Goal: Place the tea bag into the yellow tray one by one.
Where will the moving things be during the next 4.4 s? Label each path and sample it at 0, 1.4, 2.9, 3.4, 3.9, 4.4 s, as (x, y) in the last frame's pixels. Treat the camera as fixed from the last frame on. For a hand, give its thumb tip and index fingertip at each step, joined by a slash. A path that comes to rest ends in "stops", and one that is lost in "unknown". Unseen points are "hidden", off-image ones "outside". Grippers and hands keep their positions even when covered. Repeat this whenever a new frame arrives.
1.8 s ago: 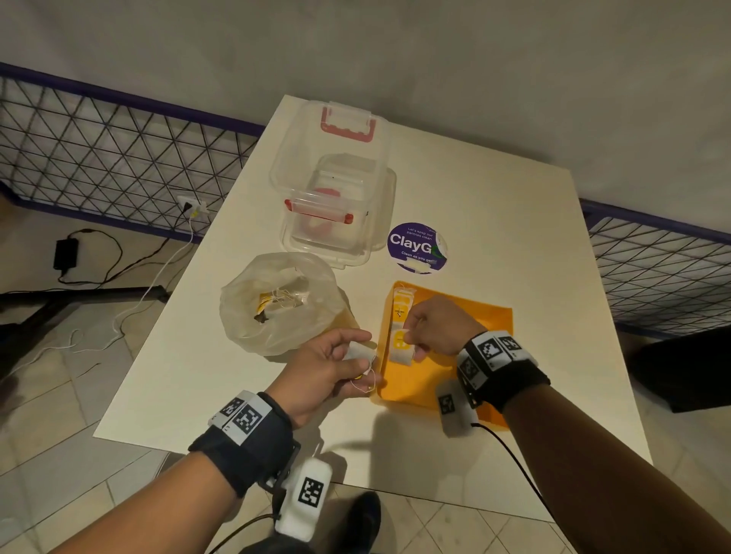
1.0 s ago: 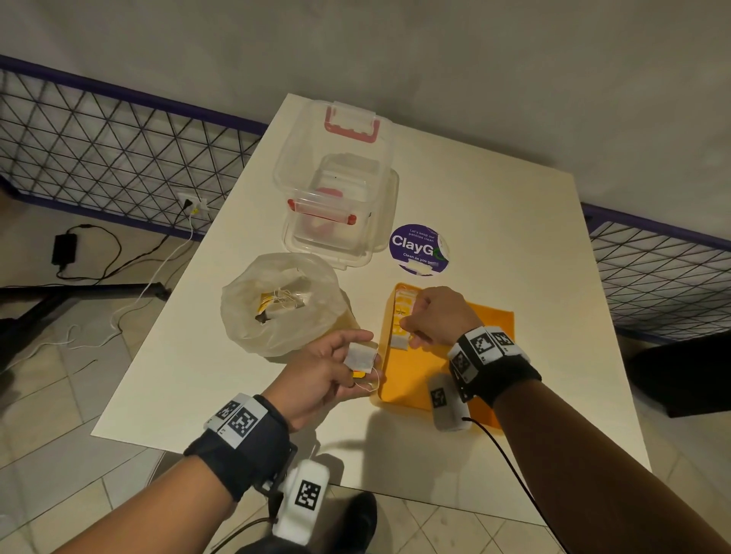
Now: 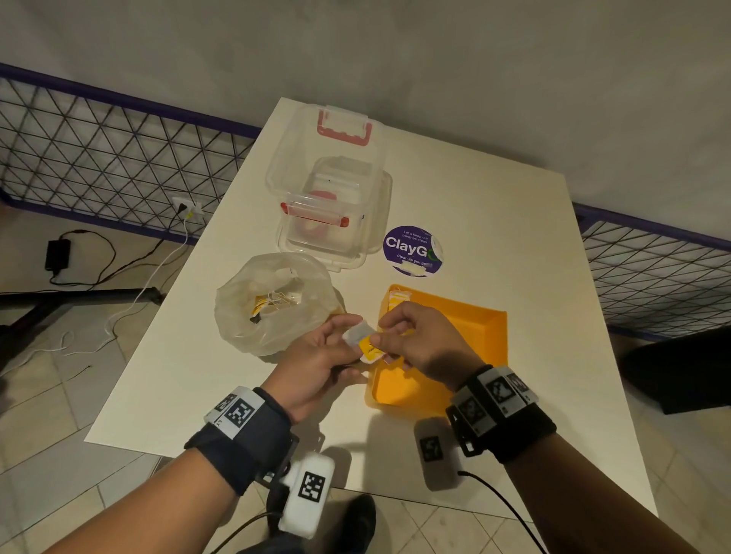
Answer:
white tea bag with yellow tag: (363, 342) (426, 325) hidden hidden hidden hidden
translucent plastic bag: (278, 304) (278, 304) (289, 326) (269, 319) (264, 326) (271, 314)
bunch of tea bags: hidden hidden hidden hidden (281, 323) (285, 297)
left hand: (362, 352)/(365, 325) (357, 404)/(365, 398) (290, 313)/(306, 311) (279, 325)/(289, 312) (267, 320)/(262, 328) (269, 294)/(271, 299)
right hand: (371, 335)/(380, 326) (428, 311)/(433, 312) (313, 313)/(319, 295) (299, 316)/(291, 294) (299, 315)/(291, 294) (309, 288)/(309, 271)

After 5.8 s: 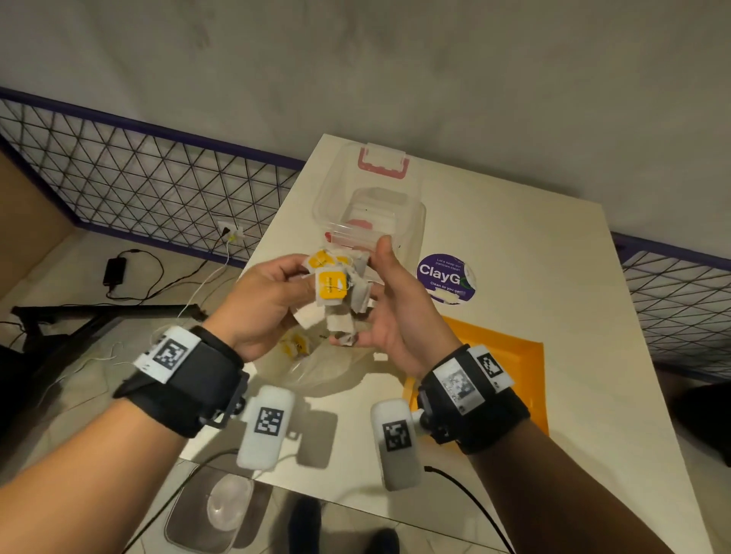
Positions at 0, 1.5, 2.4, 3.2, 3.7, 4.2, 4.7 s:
bunch of tea bags: (336, 291) (323, 333) (332, 333) (336, 352) (338, 356) stops
white tea bag with yellow tag: hidden hidden (376, 323) (470, 353) (434, 394) (424, 388) (428, 384)
left hand: (325, 284)/(332, 272) (329, 312)/(342, 310) (334, 302)/(346, 309) (339, 322)/(350, 327) stops
right hand: (376, 244)/(342, 253) (334, 363)/(312, 332) (395, 300)/(388, 296) (486, 355)/(486, 351) (443, 387)/(436, 384) (429, 381)/(430, 372) (434, 382)/(435, 374)

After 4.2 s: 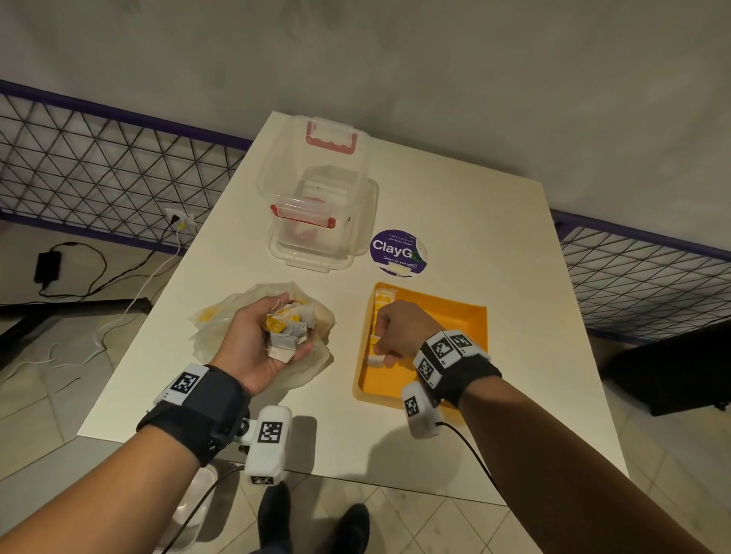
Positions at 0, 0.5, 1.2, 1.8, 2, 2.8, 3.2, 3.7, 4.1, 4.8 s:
bunch of tea bags: (289, 328) (287, 330) (286, 328) (290, 327) (290, 332) (293, 331) (294, 334) (296, 337) (296, 334) (303, 338)
white tea bag with yellow tag: hidden hidden hidden hidden (283, 315) (376, 291) (382, 371) (374, 364) stops
left hand: (287, 297)/(300, 298) (286, 299)/(299, 300) (285, 297)/(298, 300) (300, 294)/(316, 301) (298, 299)/(310, 304) (296, 300)/(311, 308) (297, 302)/(311, 309) (298, 304)/(313, 310) (298, 301)/(316, 310) (310, 305)/(326, 308)
right hand: (381, 348)/(381, 339) (385, 347)/(386, 340) (380, 340)/(386, 333) (294, 325)/(298, 307) (285, 321)/(286, 307) (388, 286)/(392, 286) (390, 360)/(391, 358) (386, 354)/(381, 349) (377, 322)/(380, 312) (329, 318)/(319, 293)

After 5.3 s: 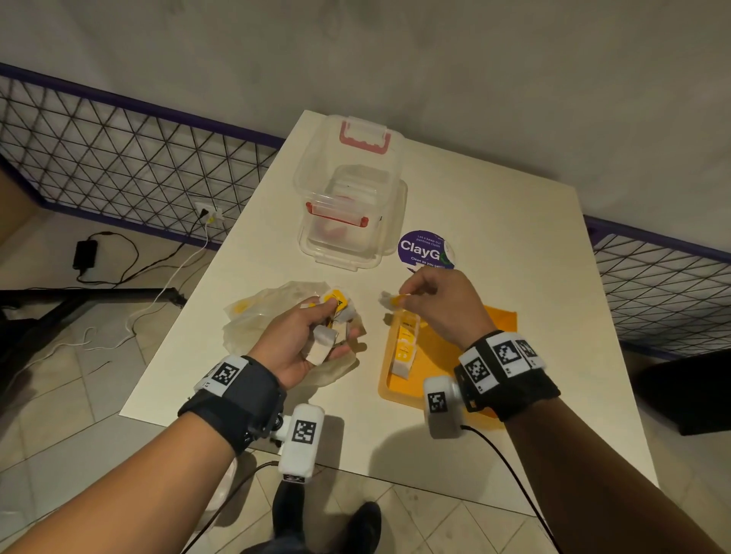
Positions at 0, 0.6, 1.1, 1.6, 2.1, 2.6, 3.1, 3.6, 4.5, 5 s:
bunch of tea bags: (330, 326) (331, 328) (333, 329) (332, 329) (331, 338) (337, 334) (336, 331) (337, 332) (346, 347) (345, 353)
white tea bag with yellow tag: (392, 302) (413, 364) (402, 374) (402, 369) (400, 366) (400, 366) (400, 366) hidden hidden hidden
white tea bag with yellow tag: (338, 303) (341, 307) (343, 308) (343, 308) (350, 309) (365, 308) (419, 324) (400, 379) stops
left hand: (338, 301)/(340, 300) (341, 303)/(344, 310) (343, 303)/(343, 303) (343, 303)/(345, 303) (349, 323)/(357, 308) (359, 317)/(362, 308) (356, 315)/(360, 308) (356, 318)/(362, 311) (349, 289)/(381, 321) (342, 288)/(382, 325)
right hand: (399, 299)/(402, 295) (417, 352)/(416, 345) (401, 362)/(407, 355) (395, 353)/(409, 338) (404, 299)/(408, 293) (370, 303)/(371, 305) (424, 314)/(430, 316) (401, 372)/(401, 367) (375, 308)/(373, 303) (363, 331)/(332, 320)

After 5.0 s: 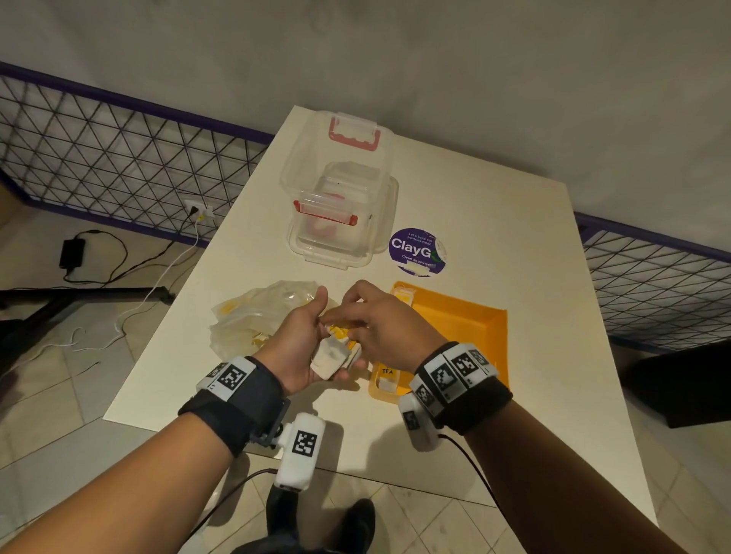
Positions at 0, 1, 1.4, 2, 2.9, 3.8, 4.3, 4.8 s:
white tea bag with yellow tag: (339, 332) (387, 298) (429, 304) (421, 307) (419, 305) (420, 308) (418, 308) (424, 312)
left hand: (330, 288)/(371, 325) (350, 305)/(362, 327) (353, 311)/(362, 329) (353, 315)/(361, 331) (347, 310)/(359, 328) stops
right hand: (352, 331)/(321, 321) (393, 286)/(386, 283) (447, 296)/(437, 295) (437, 296)/(431, 298) (431, 297)/(435, 288) (431, 329)/(422, 306) (430, 335)/(430, 322) (448, 316)/(440, 317)

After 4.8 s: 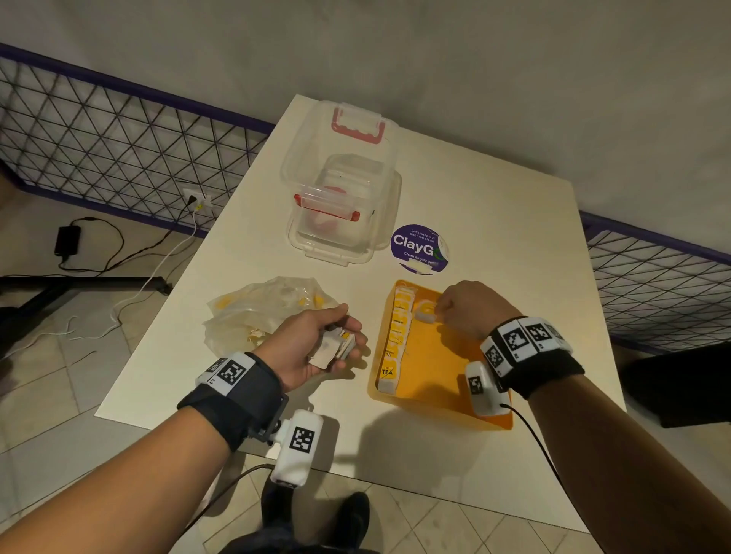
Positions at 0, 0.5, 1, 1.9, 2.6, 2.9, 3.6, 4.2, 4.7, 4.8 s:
bunch of tea bags: (332, 346) (331, 344) (331, 345) (331, 344) (349, 335) (349, 336) (360, 334) (356, 338) (349, 338) (349, 338)
white tea bag with yellow tag: (425, 312) (419, 304) (423, 304) (418, 303) hidden hidden hidden (423, 297) stops
white tea bag with yellow tag: hidden hidden hidden hidden hidden hidden (388, 303) (432, 319) (422, 311) (421, 311)
left hand: (348, 307)/(361, 326) (345, 304)/(358, 324) (345, 306)/(358, 324) (344, 306)/(357, 324) (354, 297)/(374, 317) (351, 287)/(376, 309) (370, 310)/(381, 310) (363, 312)/(377, 317) (357, 312)/(371, 317) (356, 311)/(370, 318)
right hand: (449, 316)/(441, 317) (439, 330)/(422, 312) (447, 329)/(424, 312) (444, 329)/(421, 302) (412, 301)/(403, 290) (356, 350)/(339, 322) (398, 291)/(396, 292) (443, 308)/(440, 309) (441, 314)/(430, 311) (436, 311)/(430, 310)

